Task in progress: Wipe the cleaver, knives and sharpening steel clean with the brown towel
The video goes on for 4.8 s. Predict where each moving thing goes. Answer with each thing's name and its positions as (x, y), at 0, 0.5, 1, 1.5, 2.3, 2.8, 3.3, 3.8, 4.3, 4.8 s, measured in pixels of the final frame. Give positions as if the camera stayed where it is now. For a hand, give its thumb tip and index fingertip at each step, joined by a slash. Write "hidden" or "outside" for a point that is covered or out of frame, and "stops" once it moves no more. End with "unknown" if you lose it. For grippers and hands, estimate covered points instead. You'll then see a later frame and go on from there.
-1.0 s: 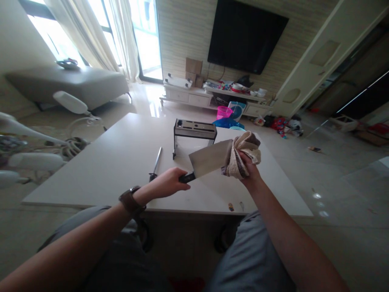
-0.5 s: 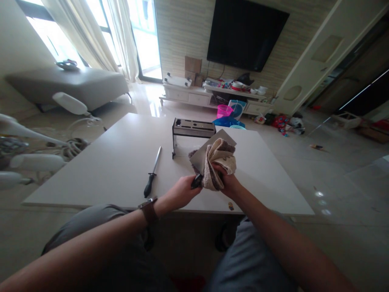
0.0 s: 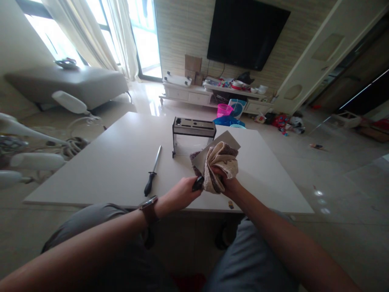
steel cleaver with black handle: (202, 160) (201, 157) (209, 150) (202, 155) (201, 154) (203, 154) (199, 157) (202, 155) (206, 157) (211, 161)
brown and beige towel: (219, 165) (218, 163) (217, 166) (220, 163) (213, 164) (213, 165) (213, 165) (214, 165) (225, 157) (236, 154)
right hand: (210, 168)/(211, 163) (209, 164)/(213, 159) (207, 170)/(210, 160) (210, 167)/(213, 159) (202, 168)/(205, 163) (203, 170)/(207, 165) (202, 170)/(205, 165) (203, 170)/(207, 162) (213, 158)/(217, 154) (227, 154)/(230, 152)

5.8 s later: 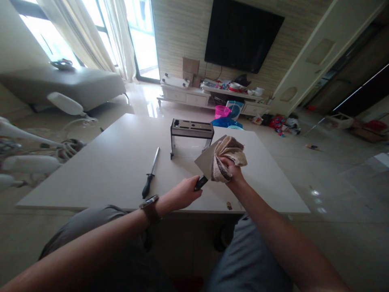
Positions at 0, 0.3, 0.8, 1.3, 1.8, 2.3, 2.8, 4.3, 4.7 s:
brown and beige towel: (228, 156) (245, 148) (224, 160) (231, 154) (246, 148) (229, 155) (222, 160) stops
right hand: (218, 156)/(221, 154) (238, 146)/(240, 144) (217, 158)/(218, 156) (222, 153)/(226, 151) (239, 145)/(241, 143) (224, 153)/(225, 152) (214, 159)/(216, 158) stops

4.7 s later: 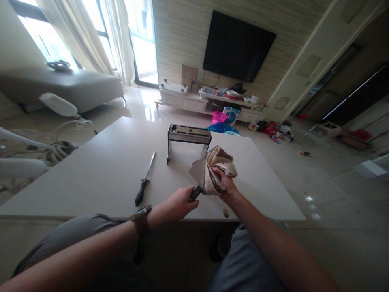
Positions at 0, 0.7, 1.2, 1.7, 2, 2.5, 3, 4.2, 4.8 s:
steel cleaver with black handle: (200, 171) (200, 172) (201, 171) (210, 167) (207, 162) (196, 163) stops
brown and beige towel: (219, 166) (219, 167) (220, 167) (240, 156) (234, 158) (210, 169) (211, 168) (211, 172) (216, 161)
left hand: (198, 202)/(194, 202) (199, 202)/(195, 201) (199, 202)/(196, 201) (198, 197)/(193, 198) (198, 193)/(191, 196) (196, 195)/(195, 194) (197, 195)/(196, 193) (193, 198)/(196, 191) (191, 193)/(192, 191)
right hand: (211, 166)/(212, 165) (211, 167)/(212, 165) (213, 165)/(214, 163) (236, 154)/(237, 152) (233, 154)/(233, 152) (203, 172)/(204, 170) (202, 172)/(205, 168) (200, 176)/(203, 171) (209, 160)/(209, 160)

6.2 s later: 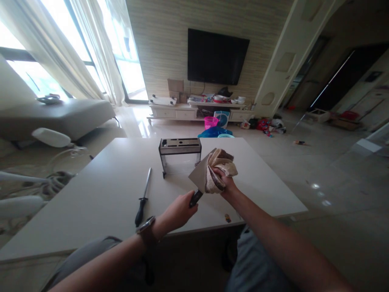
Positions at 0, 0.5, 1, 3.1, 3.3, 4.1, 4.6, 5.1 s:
steel cleaver with black handle: (200, 174) (199, 177) (197, 174) (170, 156) (155, 151) (173, 158) (185, 155) (204, 140)
brown and beige towel: (219, 168) (227, 162) (221, 166) (199, 176) (193, 178) (191, 203) (198, 213) (186, 199)
left hand: (196, 206)/(194, 205) (189, 211)/(186, 211) (189, 209)/(185, 210) (183, 189)/(183, 184) (179, 185)/(177, 180) (188, 193)/(186, 187) (197, 198)/(193, 192) (181, 186)/(182, 182)
right hand: (211, 167)/(213, 164) (220, 159)/(221, 158) (215, 163)/(215, 163) (202, 174)/(196, 171) (198, 174)/(191, 168) (189, 182)/(190, 184) (184, 187)/(191, 191) (212, 163)/(214, 168)

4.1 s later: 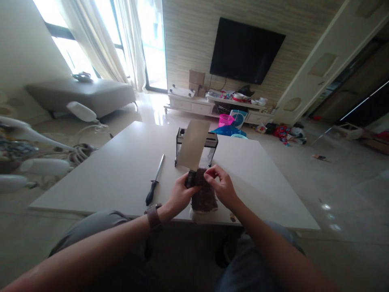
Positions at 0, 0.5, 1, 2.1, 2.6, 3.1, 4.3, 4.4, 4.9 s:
steel cleaver with black handle: (193, 148) (204, 147) (227, 135) (193, 155) (192, 159) (191, 160) (183, 165) (182, 163) (184, 160)
brown and beige towel: (204, 195) (209, 206) (199, 190) (177, 169) (179, 176) (174, 175) (159, 152) (157, 151) (156, 151)
left hand: (202, 185)/(201, 179) (209, 191)/(206, 185) (195, 177)/(196, 173) (180, 159)/(186, 161) (173, 155)/(191, 158) (168, 154)/(186, 154) (159, 142)/(166, 139) (157, 140)/(163, 138) (153, 140)/(161, 138)
right hand: (205, 174)/(205, 176) (199, 178)/(205, 184) (233, 159)/(232, 165) (204, 178)/(204, 185) (203, 179)/(205, 185) (204, 178)/(206, 184) (196, 184)/(200, 191) (197, 183)/(200, 190) (202, 182)/(203, 189)

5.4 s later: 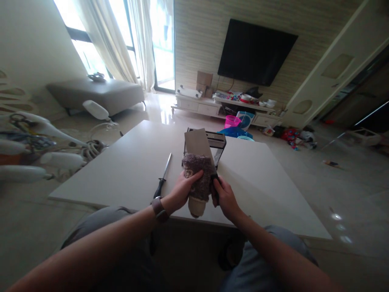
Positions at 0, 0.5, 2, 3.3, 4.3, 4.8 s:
steel cleaver with black handle: (199, 149) (198, 149) (198, 171) stops
brown and beige towel: (199, 180) (196, 180) (176, 161) (176, 162) (177, 164) (179, 164)
left hand: (203, 170)/(200, 167) (205, 172)/(200, 169) (179, 151)/(180, 150) (178, 151)/(183, 151) (179, 154)/(184, 153) (180, 155)/(185, 153)
right hand: (212, 179)/(213, 187) (211, 177)/(213, 186) (210, 187)/(214, 195) (206, 187)/(209, 193) stops

